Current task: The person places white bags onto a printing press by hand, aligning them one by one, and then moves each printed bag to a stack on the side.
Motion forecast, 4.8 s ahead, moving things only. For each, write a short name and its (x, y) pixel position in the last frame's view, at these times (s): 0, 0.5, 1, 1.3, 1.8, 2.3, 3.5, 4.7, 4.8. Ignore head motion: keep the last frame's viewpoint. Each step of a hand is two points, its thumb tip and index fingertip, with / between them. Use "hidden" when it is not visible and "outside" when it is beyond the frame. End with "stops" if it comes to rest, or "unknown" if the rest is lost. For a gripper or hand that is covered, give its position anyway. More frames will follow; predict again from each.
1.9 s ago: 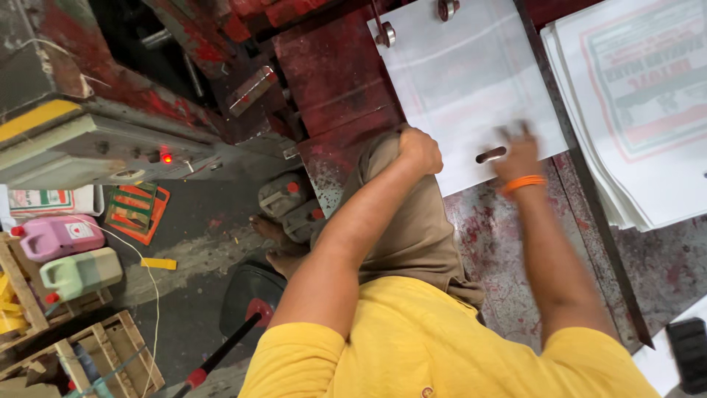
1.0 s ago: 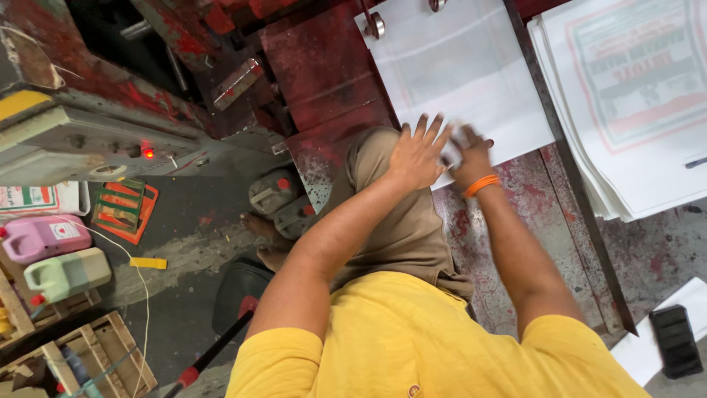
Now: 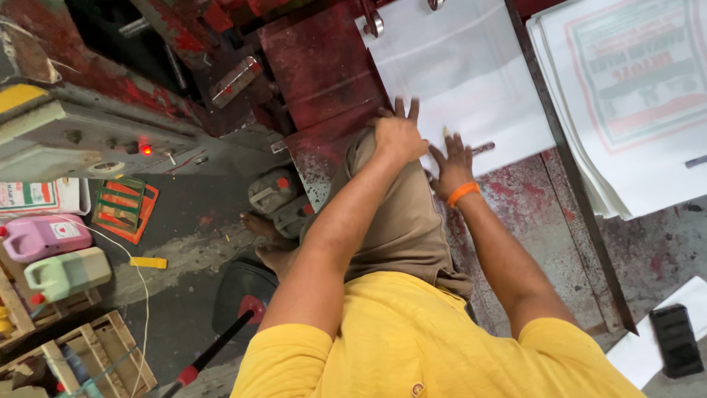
white printed bag: (457, 80) (395, 13) hidden hidden hidden hidden hidden hidden hidden
white printed bag: (638, 97) (631, 94) (461, 87) (447, 53) hidden hidden hidden hidden hidden
white printed bag: hidden hidden (638, 96) (638, 96) (510, 116) (456, 68) hidden hidden hidden
white printed bag: hidden hidden hidden hidden hidden hidden hidden (609, 94) (571, 101)
left hand: (426, 139)/(413, 93) (421, 126)/(416, 103) (427, 127)/(426, 83) (427, 140)/(410, 127) (428, 128)/(416, 113) (425, 129)/(423, 78) (417, 127)/(408, 117) (426, 113)/(416, 109) (427, 112)/(417, 108)
right hand: (428, 178)/(431, 146) (553, 166)/(584, 133) (424, 174)/(427, 147) (520, 133)/(542, 120) (452, 192)/(461, 172) (496, 139)/(512, 119) (547, 141)/(595, 117) (534, 167)/(556, 140) (512, 176)/(527, 150)

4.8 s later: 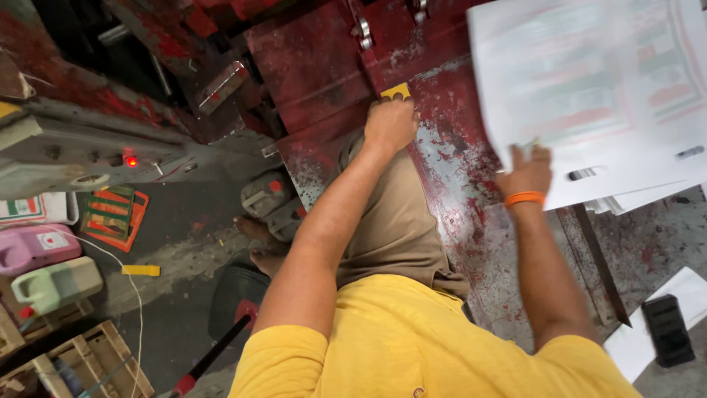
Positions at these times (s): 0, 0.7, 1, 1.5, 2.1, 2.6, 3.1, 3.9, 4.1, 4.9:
white printed bag: (558, 99) (429, 53) hidden hidden hidden hidden hidden hidden hidden hidden
white printed bag: (668, 83) (668, 83) (571, 93) (460, 77) hidden hidden hidden hidden hidden hidden
white printed bag: hidden hidden (653, 85) (653, 85) (552, 103) (505, 68) hidden hidden hidden hidden
white printed bag: hidden hidden hidden hidden (671, 97) (671, 97) (554, 101) (421, 38) hidden hidden
white printed bag: hidden hidden hidden hidden hidden hidden (667, 92) (616, 88) (563, 98) (426, 42)
white printed bag: hidden hidden hidden hidden hidden hidden hidden hidden (667, 80) (616, 86)
left hand: (416, 115)/(407, 110) (428, 160)/(424, 119) (424, 156)/(410, 149) (427, 152)/(418, 143) (426, 158)/(414, 147) (425, 157)/(420, 135) (419, 152)/(411, 152) (421, 153)/(415, 146) (435, 149)/(433, 118) (418, 152)/(408, 145)
right hand: (503, 174)/(516, 148) (516, 131)/(554, 114) (503, 168)/(524, 142) (425, 167)/(432, 141) (478, 180)/(491, 157) (431, 155)/(438, 128) (492, 172)/(501, 152) (550, 153)/(596, 125) (500, 172)/(515, 145) (549, 149)/(600, 125)

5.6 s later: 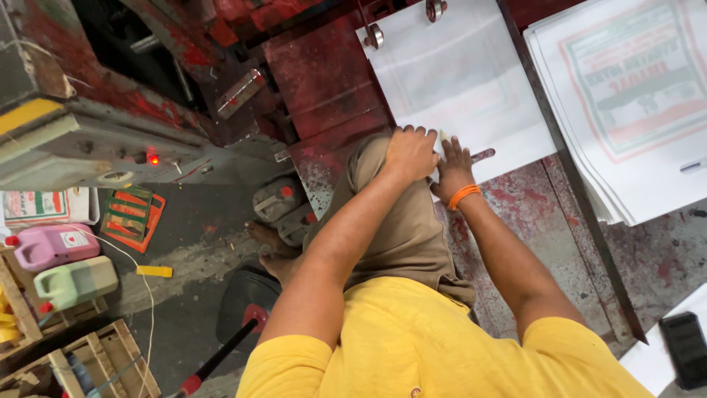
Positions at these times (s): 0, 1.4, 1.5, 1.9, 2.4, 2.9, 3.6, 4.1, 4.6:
white printed bag: hidden (635, 98) (630, 97) (474, 114) (441, 63) hidden hidden hidden hidden
white printed bag: hidden hidden hidden (632, 98) (632, 98) (497, 120) (426, 32) hidden hidden
white printed bag: hidden hidden hidden hidden hidden (636, 99) (629, 98) (463, 99) (428, 35)
left hand: (437, 156)/(428, 142) (425, 159)/(418, 153) (436, 161)/(425, 156) (441, 155)/(428, 147) (424, 162)/(416, 154) (439, 156)/(425, 150) (436, 156)/(425, 146) (439, 146)/(425, 132) (435, 147)/(423, 119)
right hand: (431, 180)/(433, 150) (561, 169)/(613, 139) (554, 171)/(586, 137) (438, 195)/(440, 176) (541, 151)/(582, 127) (448, 197)/(452, 182) (560, 166)/(591, 141) (432, 195)/(432, 170) (561, 161)/(610, 133)

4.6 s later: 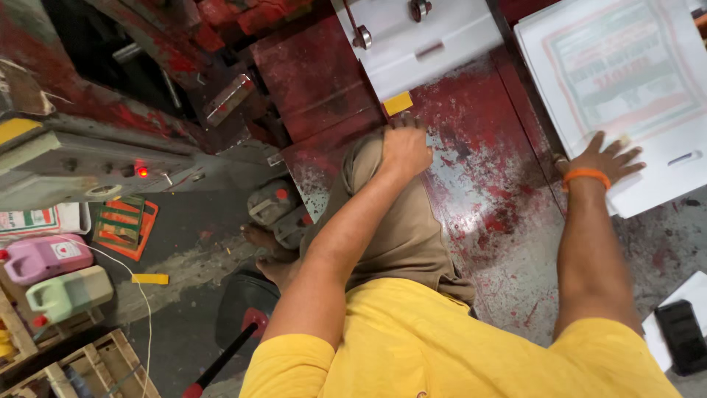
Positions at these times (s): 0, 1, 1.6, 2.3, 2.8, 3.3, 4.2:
white printed bag: (619, 91) (422, 50) hidden hidden hidden hidden hidden
white printed bag: hidden (617, 95) (452, 96) hidden hidden hidden hidden
white printed bag: hidden hidden (618, 100) (532, 116) (446, 80) hidden hidden
white printed bag: hidden hidden hidden (636, 96) (636, 96) (544, 109) (416, 35)
white printed bag: hidden hidden hidden hidden hidden (658, 93) (618, 89)
left hand: (428, 148)/(415, 120) (416, 145)/(404, 133) (423, 142)/(410, 136) (425, 148)/(412, 146) (423, 155)/(413, 118) (424, 147)/(411, 147) (419, 144)/(414, 107)
right hand: (554, 157)/(601, 127) (543, 149)/(592, 130) (420, 183)/(419, 155) (479, 186)/(487, 162) (436, 158)/(444, 131) (485, 176)/(496, 155) (547, 164)/(573, 132)

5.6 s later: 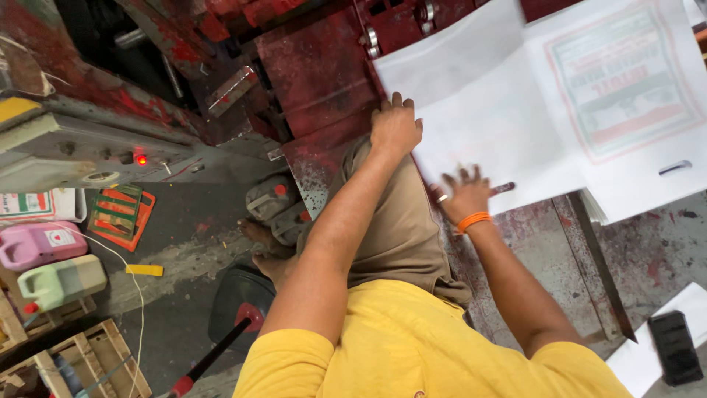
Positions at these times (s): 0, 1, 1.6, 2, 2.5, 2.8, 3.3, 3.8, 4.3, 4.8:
white printed bag: (621, 102) (490, 121) (435, 60) hidden hidden hidden hidden hidden hidden hidden
white printed bag: hidden (617, 101) (627, 101) (509, 122) (446, 81) (418, 24) hidden hidden hidden hidden
white printed bag: hidden hidden hidden (632, 100) (632, 100) (631, 95) (455, 91) (422, 30) hidden hidden
white printed bag: hidden hidden hidden hidden hidden hidden (636, 96) (640, 93) (458, 108) (428, 49)
left hand: (419, 123)/(405, 105) (419, 124)/(405, 108) (412, 133)/(397, 119) (419, 126)/(406, 117) (418, 129)/(400, 116) (416, 129)/(404, 119) (417, 125)/(417, 78) (420, 134)/(415, 122) (440, 168)/(442, 148) (430, 174)/(423, 172)
right hand: (437, 187)/(444, 173) (447, 187)/(457, 170) (535, 143)/(588, 114) (471, 174)/(471, 168) (497, 123)/(532, 101) (546, 120)/(590, 99) (411, 159)/(420, 125) (551, 166)/(586, 139) (432, 202)/(427, 176) (561, 168)/(607, 136)

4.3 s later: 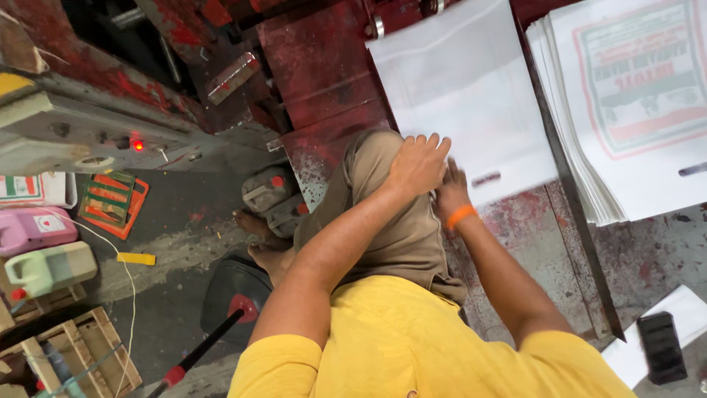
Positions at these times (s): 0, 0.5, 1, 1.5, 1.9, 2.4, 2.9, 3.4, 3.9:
white printed bag: (464, 105) (435, 44) hidden hidden hidden hidden hidden hidden hidden
white printed bag: (643, 99) (645, 98) (470, 115) (438, 55) hidden hidden hidden hidden hidden
white printed bag: hidden hidden (641, 103) (640, 98) (517, 121) (457, 79) hidden hidden hidden
white printed bag: hidden hidden hidden hidden (647, 103) (647, 103) (533, 114) (462, 80) hidden
white printed bag: hidden hidden hidden hidden hidden hidden (658, 102) (658, 102) (544, 114)
left hand: (443, 165)/(445, 145) (432, 172)/(425, 169) (448, 164)/(464, 119) (432, 166)/(427, 159) (452, 162)/(471, 126) (431, 167)/(423, 160) (448, 170)/(439, 161) (443, 169)/(442, 143) (448, 166)/(442, 155)
right hand: (432, 200)/(428, 173) (562, 170)/(609, 140) (437, 213)/(435, 186) (563, 154)/(618, 126) (469, 181)/(472, 172) (498, 146)/(512, 128) (479, 177)/(485, 165) (480, 153)/(484, 131) (485, 177)/(494, 165)

